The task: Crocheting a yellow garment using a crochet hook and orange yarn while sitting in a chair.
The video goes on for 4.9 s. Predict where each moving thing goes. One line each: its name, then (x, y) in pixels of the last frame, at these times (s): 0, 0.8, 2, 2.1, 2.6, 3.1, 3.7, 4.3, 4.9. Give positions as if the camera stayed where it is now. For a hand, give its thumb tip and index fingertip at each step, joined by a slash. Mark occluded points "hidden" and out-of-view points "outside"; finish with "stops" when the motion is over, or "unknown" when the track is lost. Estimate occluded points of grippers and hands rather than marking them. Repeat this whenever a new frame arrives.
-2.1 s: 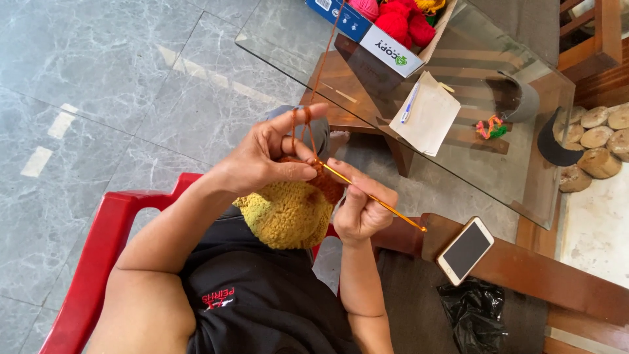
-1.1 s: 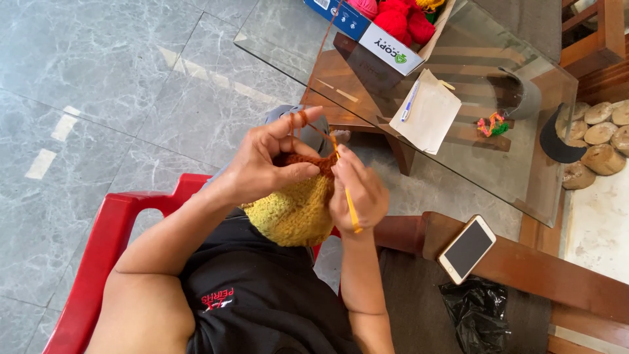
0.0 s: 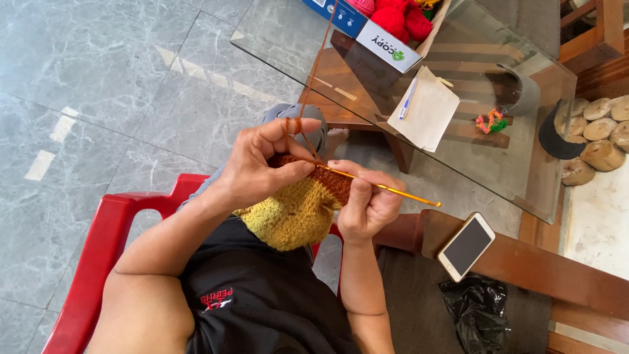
orange-gold crochet hook: (378, 186) (368, 201) (373, 181) (365, 185) (349, 177) (344, 179) (363, 186) (351, 177) (372, 196)
orange yarn strand: (299, 123) (298, 123) (286, 131) (300, 111) (271, 93) (287, 98) (294, 109) stops
left hand: (314, 169)/(319, 125) (311, 166)/(316, 125) (283, 187)/(303, 147) (309, 205)/(318, 98) (323, 159)/(275, 75) (316, 171)/(295, 81) (322, 168)/(310, 95) (319, 181)/(313, 95) (302, 180)/(311, 97)
right hand: (360, 181)/(359, 178) (348, 187)/(350, 185) (360, 186)/(361, 181) (356, 186)/(357, 180) (343, 182)/(344, 169) (339, 183)/(338, 174) (362, 185)/(366, 179) (349, 181)/(351, 174) (365, 195)/(367, 189)

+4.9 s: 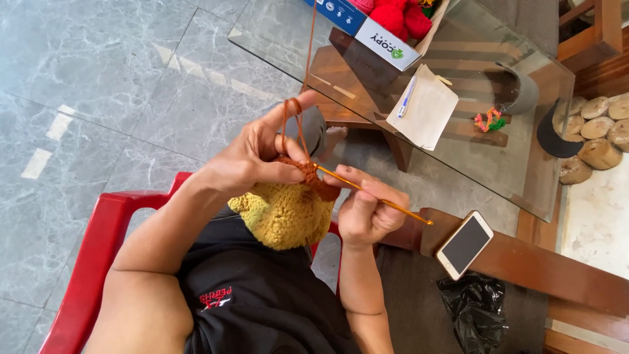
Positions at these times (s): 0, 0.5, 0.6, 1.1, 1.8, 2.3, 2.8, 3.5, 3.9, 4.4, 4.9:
orange-gold crochet hook: (371, 194) (371, 173) (361, 165) (333, 186) (366, 160) (371, 186) (346, 197) (340, 180) (332, 188) (369, 185) (361, 172)
orange yarn strand: (296, 105) (294, 104) (288, 103) (279, 103) (293, 116) (288, 115) (289, 119) (294, 116) (288, 110) (291, 116) (302, 116)
left hand: (302, 178)/(311, 94) (315, 178)/(319, 96) (322, 170)/(311, 90) (312, 172)/(295, 89) (311, 173)/(316, 111) (308, 167)/(311, 111) (300, 174)/(308, 115) (315, 186)/(315, 112) (321, 170)/(303, 96) (311, 171)/(314, 108) (322, 186)/(319, 107)
right hand: (365, 193)/(367, 187) (377, 172)/(370, 170) (365, 166)/(359, 164) (329, 178)/(328, 166) (365, 161)/(366, 159) (350, 173)/(350, 178) (326, 189)/(319, 192) (332, 175)/(335, 176) (329, 182)/(332, 177) (359, 180)/(362, 180) (357, 170)/(357, 170)

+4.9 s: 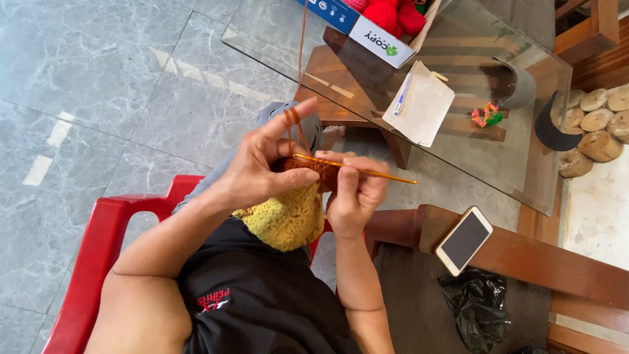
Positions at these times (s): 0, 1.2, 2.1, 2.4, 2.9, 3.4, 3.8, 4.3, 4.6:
orange-gold crochet hook: (355, 169) (367, 195) (370, 184) (370, 193) (370, 190) (357, 181) (366, 179) (365, 195) (365, 172)
orange yarn strand: (294, 115) (290, 113) (288, 111) (296, 119) (296, 122) (287, 109) (282, 108) (288, 114) (289, 110)
left hand: (317, 184)/(311, 105) (301, 183)/(312, 103) (314, 181)/(302, 97) (303, 179)/(316, 111) (303, 186)/(323, 116) (317, 180)/(303, 96) (310, 174)/(298, 96) (303, 178)/(313, 106) (315, 178)/(307, 97)
right hand: (351, 168)/(351, 168) (357, 192)/(357, 188) (364, 184)/(365, 180) (362, 194)/(361, 190) (364, 190)/(367, 189) (348, 179)/(355, 178) (357, 177)/(364, 176) (358, 192)/(361, 196) (363, 172)/(369, 173)

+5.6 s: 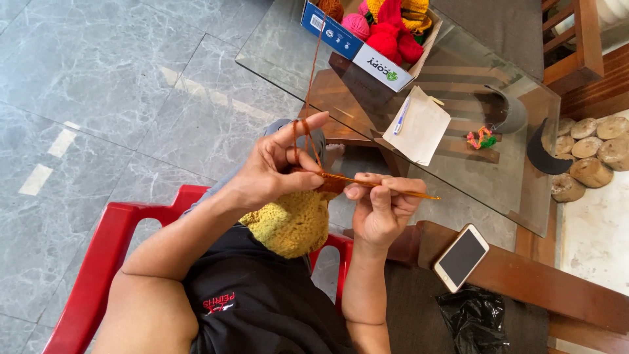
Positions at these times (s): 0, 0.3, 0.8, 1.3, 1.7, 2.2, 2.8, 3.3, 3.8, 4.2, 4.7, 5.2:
orange-gold crochet hook: (378, 186) (377, 184) (378, 184) (379, 191) (375, 177) (378, 176) (366, 172) (372, 172) (380, 179) (371, 172) (367, 177) (372, 171)
orange yarn strand: (304, 125) (305, 125) (307, 126) (309, 131) (303, 126) (301, 124) (302, 126) (300, 125) (315, 138) (310, 130) (294, 123) (301, 128)
left hand: (321, 183)/(324, 116) (326, 185)/(322, 114) (328, 184)/(322, 116) (313, 186)/(328, 124) (328, 186)/(321, 117) (327, 189)/(316, 111) (332, 185)/(322, 114) (330, 185)/(314, 113) (316, 190)/(334, 131) (321, 189)/(328, 125) (321, 185)/(307, 108) (325, 186)/(321, 117)
right hand: (378, 188)/(386, 187) (374, 183)/(382, 182) (373, 185)/(380, 186) (373, 192)/(381, 191) (373, 177)/(379, 177) (378, 177)/(384, 176) (366, 172)/(371, 172) (374, 171)/(377, 170) (383, 180)/(384, 177) (375, 171)/(375, 170) (358, 171)/(362, 175) (365, 170)/(374, 172)

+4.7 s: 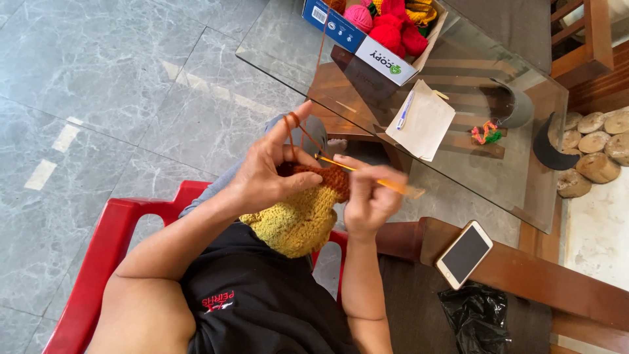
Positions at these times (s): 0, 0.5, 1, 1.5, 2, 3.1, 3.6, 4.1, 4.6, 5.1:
orange-gold crochet hook: (369, 175) (374, 168) (379, 177) (338, 182) (358, 177) (379, 188) (368, 174) (336, 176) (339, 183) (377, 198)
orange yarn strand: (294, 119) (301, 124) (296, 126) (295, 126) (305, 133) (297, 132) (302, 122) (298, 116) (304, 128) (303, 133)
left hand: (321, 183)/(308, 104) (326, 183)/(322, 113) (317, 179)/(317, 120) (317, 177)/(313, 118) (326, 180)/(327, 129) (316, 177)/(321, 128) (332, 185)/(318, 109) (329, 181)/(312, 103) (332, 184)/(323, 114) (311, 184)/(327, 128)
right hand: (360, 168)/(363, 173) (366, 168)/(375, 169) (379, 173)/(381, 174) (337, 182)/(341, 188) (361, 173)/(367, 177) (386, 191)/(386, 191) (367, 175)/(370, 175) (334, 181)/(336, 179) (333, 178)/(339, 179) (376, 200)/(376, 197)

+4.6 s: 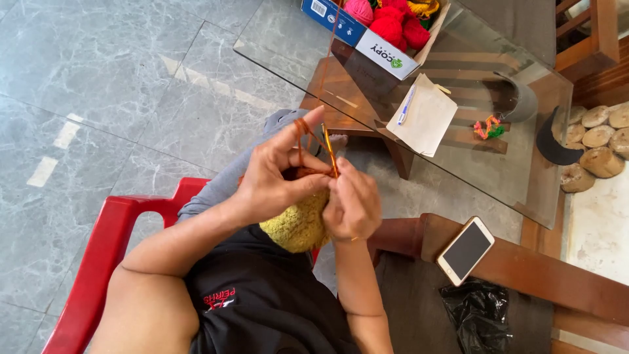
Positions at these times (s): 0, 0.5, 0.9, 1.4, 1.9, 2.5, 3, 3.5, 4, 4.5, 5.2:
orange-gold crochet hook: (338, 181) (377, 196) (380, 194) (359, 166) (379, 164) (364, 176) (370, 184) (361, 157) (373, 164) (329, 173) (357, 171)
yellow crochet piece with orange edge: (295, 211) (289, 211) (292, 217) (291, 213) (299, 208) (297, 207) (272, 171) (281, 201) (285, 203) (279, 202) (283, 206)
orange yarn strand: (302, 125) (301, 130) (307, 140) (301, 125) (297, 141) (292, 109) (324, 137) (296, 118) (297, 121) (293, 114) (307, 136)
left hand: (331, 182)/(321, 110) (309, 182)/(325, 125) (313, 193)/(333, 142) (326, 179)/(325, 119) (305, 157)/(304, 154) (324, 178)/(306, 91) (331, 188)/(357, 158) (317, 167)/(314, 107) (310, 170)/(320, 118) (317, 163)/(316, 110) (324, 178)/(329, 141)
right hand: (332, 176)/(338, 176) (376, 199)/(376, 195) (381, 197)/(380, 193) (370, 166)/(366, 164) (381, 160)/(383, 159) (357, 171)/(360, 171) (368, 187)/(360, 175) (367, 157)/(361, 155) (381, 166)/(373, 163) (320, 172)/(323, 171) (355, 169)/(359, 170)

